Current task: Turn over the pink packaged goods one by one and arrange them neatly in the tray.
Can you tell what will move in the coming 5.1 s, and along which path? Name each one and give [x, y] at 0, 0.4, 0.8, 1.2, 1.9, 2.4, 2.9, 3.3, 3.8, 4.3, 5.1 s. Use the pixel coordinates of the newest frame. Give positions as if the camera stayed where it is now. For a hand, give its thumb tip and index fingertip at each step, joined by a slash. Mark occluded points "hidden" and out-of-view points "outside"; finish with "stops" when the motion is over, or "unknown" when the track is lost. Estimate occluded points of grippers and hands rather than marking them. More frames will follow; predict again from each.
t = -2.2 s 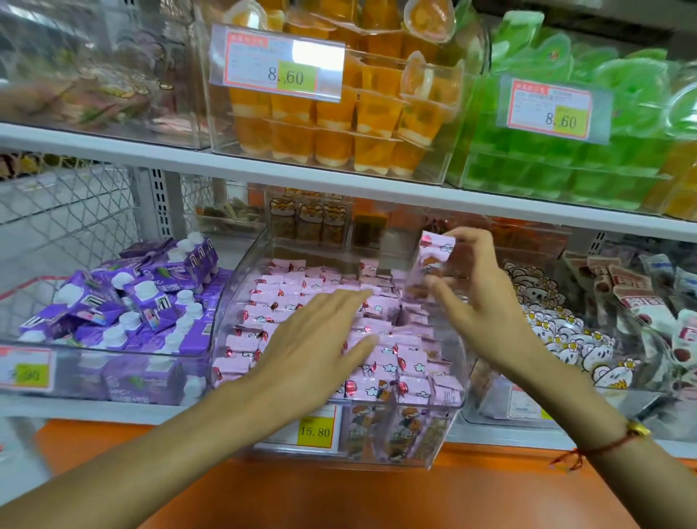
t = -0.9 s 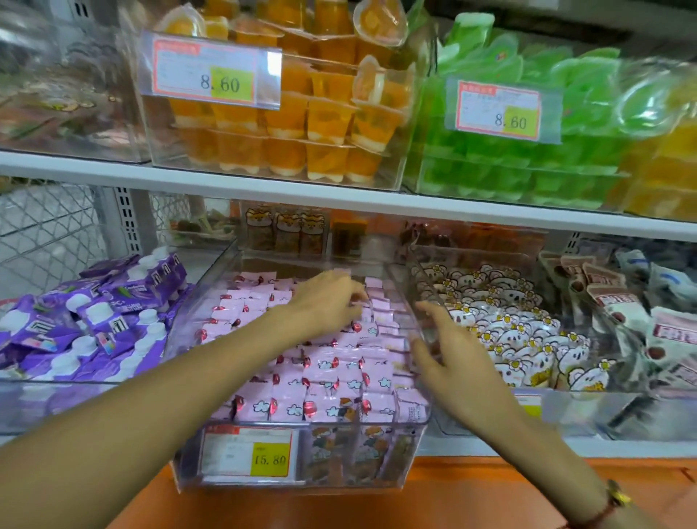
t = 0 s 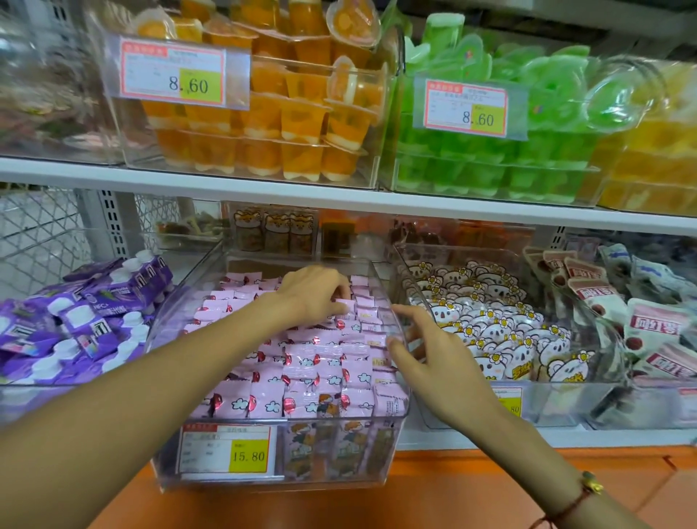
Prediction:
pink snack packet: [344, 307] [345, 295] [348, 297] [348, 294] [369, 282] [346, 318] hidden hidden hidden hidden hidden
pink snack packet: hidden hidden hidden hidden hidden hidden hidden [343, 290] [339, 257] [362, 259] [344, 296]
left hand: [353, 305]/[349, 295] [354, 261]/[350, 261] [312, 274]/[325, 274] [319, 247]/[333, 253] [308, 329]/[306, 321] [309, 329]/[308, 333] [347, 301]/[348, 294] [343, 263]/[343, 267] [302, 240]/[307, 239] [341, 260]/[342, 255] [326, 300]/[327, 296]
right hand: [386, 337]/[383, 305] [383, 334]/[384, 305] [346, 326]/[362, 264] [369, 284]/[373, 318] [378, 272]/[385, 259] [352, 312]/[342, 318] [385, 299]/[377, 286] [377, 290]/[379, 277] [334, 273]/[339, 255] [396, 218]/[360, 266] [338, 298]/[342, 291]

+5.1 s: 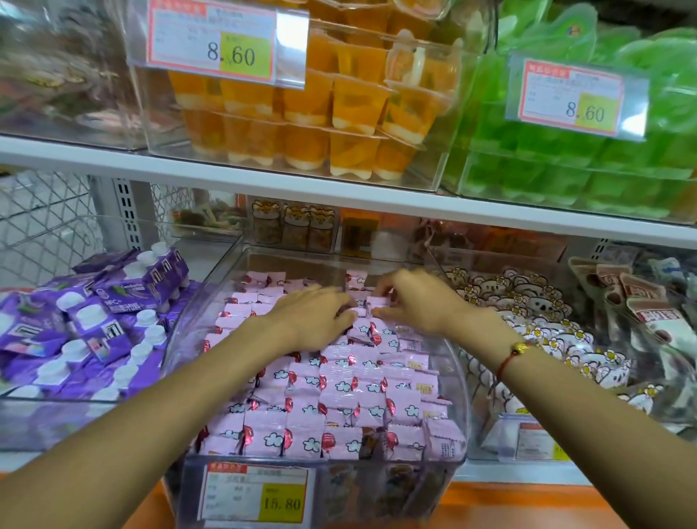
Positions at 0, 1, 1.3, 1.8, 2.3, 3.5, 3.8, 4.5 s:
pink snack packet: hidden hidden [371, 273] [383, 283] [410, 270] [356, 296] hidden hidden
left hand: [358, 309]/[357, 303] [377, 293]/[373, 292] [366, 237]/[363, 246] [347, 257]/[358, 266] [377, 250]/[381, 272] [333, 276]/[347, 267] [349, 284]/[363, 277] [371, 278]/[370, 276]
right hand: [372, 308]/[375, 300] [428, 308]/[419, 302] [425, 308]/[421, 296] [383, 308]/[380, 261] [470, 235]/[416, 263] [375, 301]/[376, 309] [415, 293]/[400, 272] [414, 298]/[412, 291]

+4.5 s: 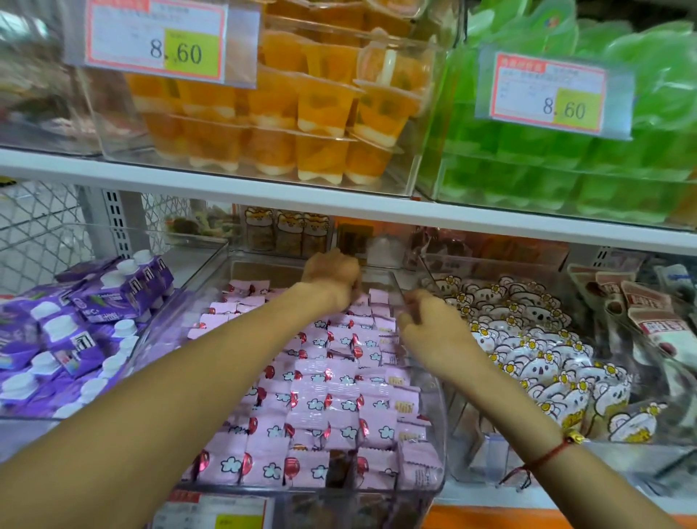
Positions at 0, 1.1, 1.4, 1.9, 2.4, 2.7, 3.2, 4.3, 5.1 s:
pink snack packet: hidden [394, 273] [393, 268] [400, 269] [357, 289] [357, 295] hidden hidden hidden
pink snack packet: [420, 467] [420, 467] [420, 467] [420, 467] [420, 467] [420, 467] [420, 467] [412, 466] [404, 389]
left hand: [358, 287]/[358, 284] [363, 251]/[369, 250] [362, 250]/[365, 268] [344, 293]/[351, 283] [332, 286]/[345, 283] [344, 283]/[358, 280] [356, 299]/[355, 302] [398, 471]/[401, 429] [400, 449]/[428, 389]
right hand: [399, 307]/[398, 300] [401, 261]/[388, 281] [412, 254]/[405, 255] [403, 266]/[419, 261] [356, 290]/[355, 284] [375, 292]/[357, 284] [415, 325]/[407, 338] [401, 442]/[402, 449] [467, 356]/[437, 361]

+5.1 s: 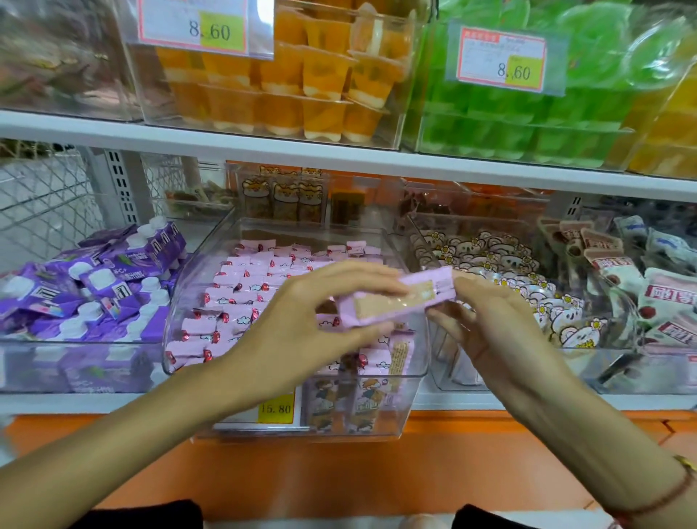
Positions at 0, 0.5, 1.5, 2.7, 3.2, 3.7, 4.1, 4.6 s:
pink snack packet: [396, 298] [380, 300] [418, 320] [399, 388] [403, 381] stops
pink snack packet: hidden hidden hidden hidden [397, 338] [410, 297] [407, 283] [382, 274]
left hand: [394, 329]/[413, 284] [356, 241]/[368, 290] [379, 354]/[381, 347] [371, 358]/[381, 335] [388, 367]/[402, 344] [391, 382]/[406, 344] [358, 333]/[398, 273] [353, 256]/[368, 284]
right hand: [444, 275]/[421, 278] [370, 314]/[372, 272] [408, 325]/[427, 283] [404, 368]/[395, 358] [379, 323]/[379, 317] [427, 254]/[426, 258] [461, 261]/[444, 264] [388, 289]/[406, 231]

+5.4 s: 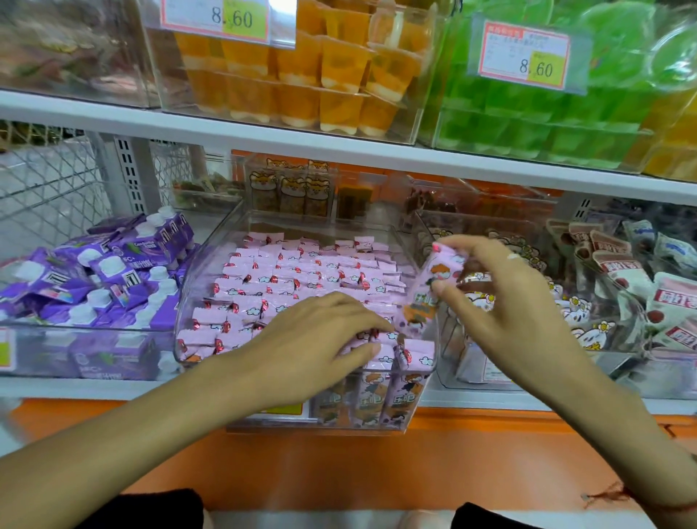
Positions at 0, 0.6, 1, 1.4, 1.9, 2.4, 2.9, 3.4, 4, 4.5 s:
pink snack packet: [429, 289] [408, 332] hidden hidden hidden hidden hidden hidden hidden hidden
pink snack packet: hidden hidden hidden [404, 311] [406, 272] [406, 272] [388, 263] [446, 249] [415, 298] [410, 326]
left hand: [385, 338]/[400, 317] [385, 339]/[396, 311] [405, 340]/[416, 324] [408, 303]/[409, 293] [402, 226]/[410, 227] [344, 233]/[355, 229] [384, 255]/[377, 231] [391, 311]/[399, 287] [387, 330]/[396, 310] [395, 319]/[405, 292]
right hand: [435, 279]/[436, 241] [414, 334]/[410, 332] [429, 331]/[423, 310] [432, 324]/[436, 317] [442, 309]/[437, 300] [400, 279]/[415, 254] [459, 236]/[424, 250] [430, 267]/[468, 186] [412, 304]/[418, 276] [430, 300]/[426, 273]

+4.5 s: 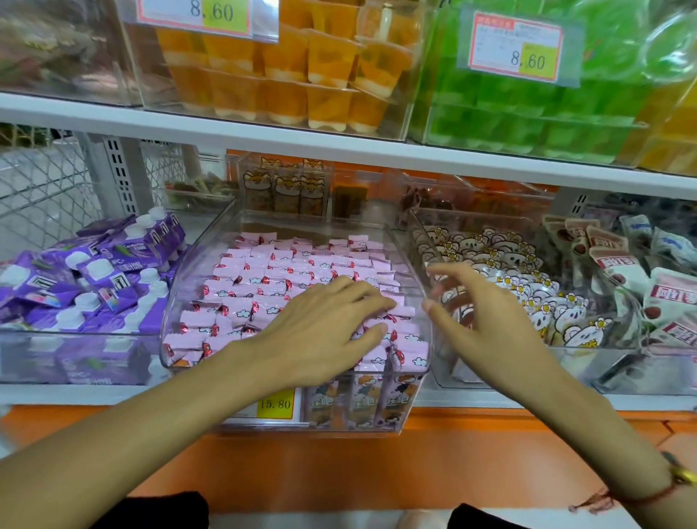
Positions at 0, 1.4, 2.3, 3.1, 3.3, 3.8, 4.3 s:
pink snack packet: hidden [354, 257] [381, 246] [392, 282] [385, 302] hidden hidden
left hand: [387, 319]/[398, 291] [309, 231]/[325, 235] [383, 260]/[377, 212] [370, 312]/[379, 294] [371, 312]/[380, 294] [388, 310]/[393, 300] [388, 267]/[395, 266]
right hand: [423, 299]/[419, 271] [392, 286]/[402, 245] [408, 253]/[412, 223] [383, 275]/[382, 253] [380, 292]/[383, 278] [421, 291]/[413, 272] [420, 294]/[411, 277]

